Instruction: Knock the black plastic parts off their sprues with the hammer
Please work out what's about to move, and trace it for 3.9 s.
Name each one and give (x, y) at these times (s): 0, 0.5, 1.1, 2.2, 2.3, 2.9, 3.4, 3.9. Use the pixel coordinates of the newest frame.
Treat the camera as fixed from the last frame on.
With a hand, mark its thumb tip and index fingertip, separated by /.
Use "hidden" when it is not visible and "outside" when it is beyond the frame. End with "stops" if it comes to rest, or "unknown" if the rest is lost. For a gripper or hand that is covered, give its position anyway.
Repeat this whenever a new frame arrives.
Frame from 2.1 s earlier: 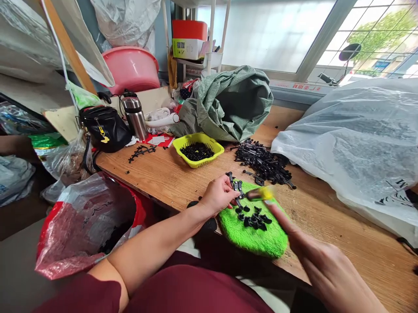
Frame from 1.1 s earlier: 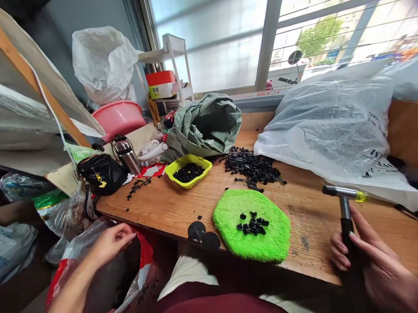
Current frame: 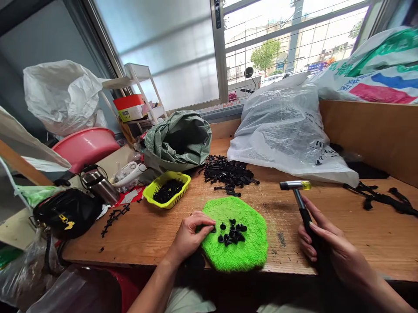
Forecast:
black plastic sprue: (228, 190) (232, 188) (211, 196) (224, 199) stops
left hand: (213, 228)/(216, 227) (226, 190)/(234, 190) (212, 199)/(208, 192) (207, 201)/(217, 187) (207, 202)/(215, 192) (218, 218)/(219, 226) (229, 219)/(235, 226) (222, 207)/(226, 210)

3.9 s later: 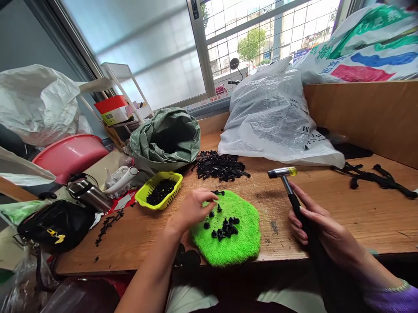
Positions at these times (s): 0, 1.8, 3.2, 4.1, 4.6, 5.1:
small hammer with yellow tip and black handle: (294, 203) (293, 202) (231, 203) (226, 212) (235, 210) (237, 216)
black plastic sprue: (218, 192) (194, 209) (199, 212) (200, 212) (196, 216) (198, 218)
left hand: (213, 202)/(218, 204) (204, 204)/(203, 196) (210, 209)/(207, 199) (209, 209)/(206, 201) (205, 210)/(203, 198) (206, 214)/(205, 198)
right hand: (300, 206)/(289, 183) (292, 205)/(289, 184) (243, 216)/(223, 198) (242, 222)/(221, 205) (245, 219)/(226, 199) (249, 227)/(229, 206)

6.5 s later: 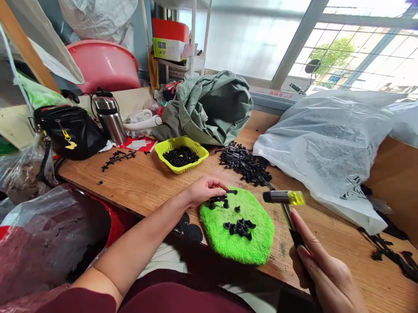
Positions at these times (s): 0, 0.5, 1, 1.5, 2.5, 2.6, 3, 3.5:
small hammer with yellow tip and black handle: (293, 232) (294, 239) (290, 239) (284, 234) (263, 221) (268, 224) (290, 236) (288, 235)
black plastic sprue: (220, 199) (226, 206) (226, 207) (226, 206) (226, 204) (226, 204) (227, 198) (226, 203)
left hand: (230, 197)/(230, 193) (234, 202)/(236, 202) (233, 202)/(235, 203) (232, 201)/(235, 203) (230, 200)/(232, 202) (230, 196)/(231, 200) (233, 204)/(226, 197) (234, 205)/(223, 200)
right hand: (299, 246)/(290, 214) (301, 250)/(291, 222) (300, 250)/(287, 220) (294, 247)/(282, 217) (281, 234)/(260, 208) unknown

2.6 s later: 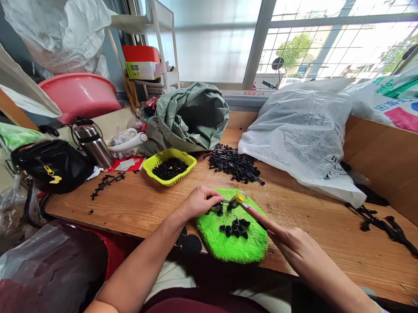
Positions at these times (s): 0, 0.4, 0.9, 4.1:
small hammer with yellow tip and black handle: (260, 219) (283, 226) (282, 225) (336, 228)
left hand: (222, 199)/(225, 202) (223, 206)/(217, 201) (227, 207)/(215, 204) (213, 182)/(215, 180)

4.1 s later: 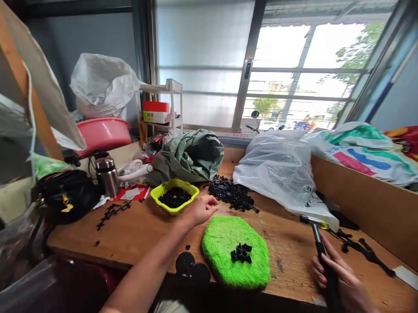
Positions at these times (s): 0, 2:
left hand: (217, 209)/(218, 207) (214, 216)/(213, 220)

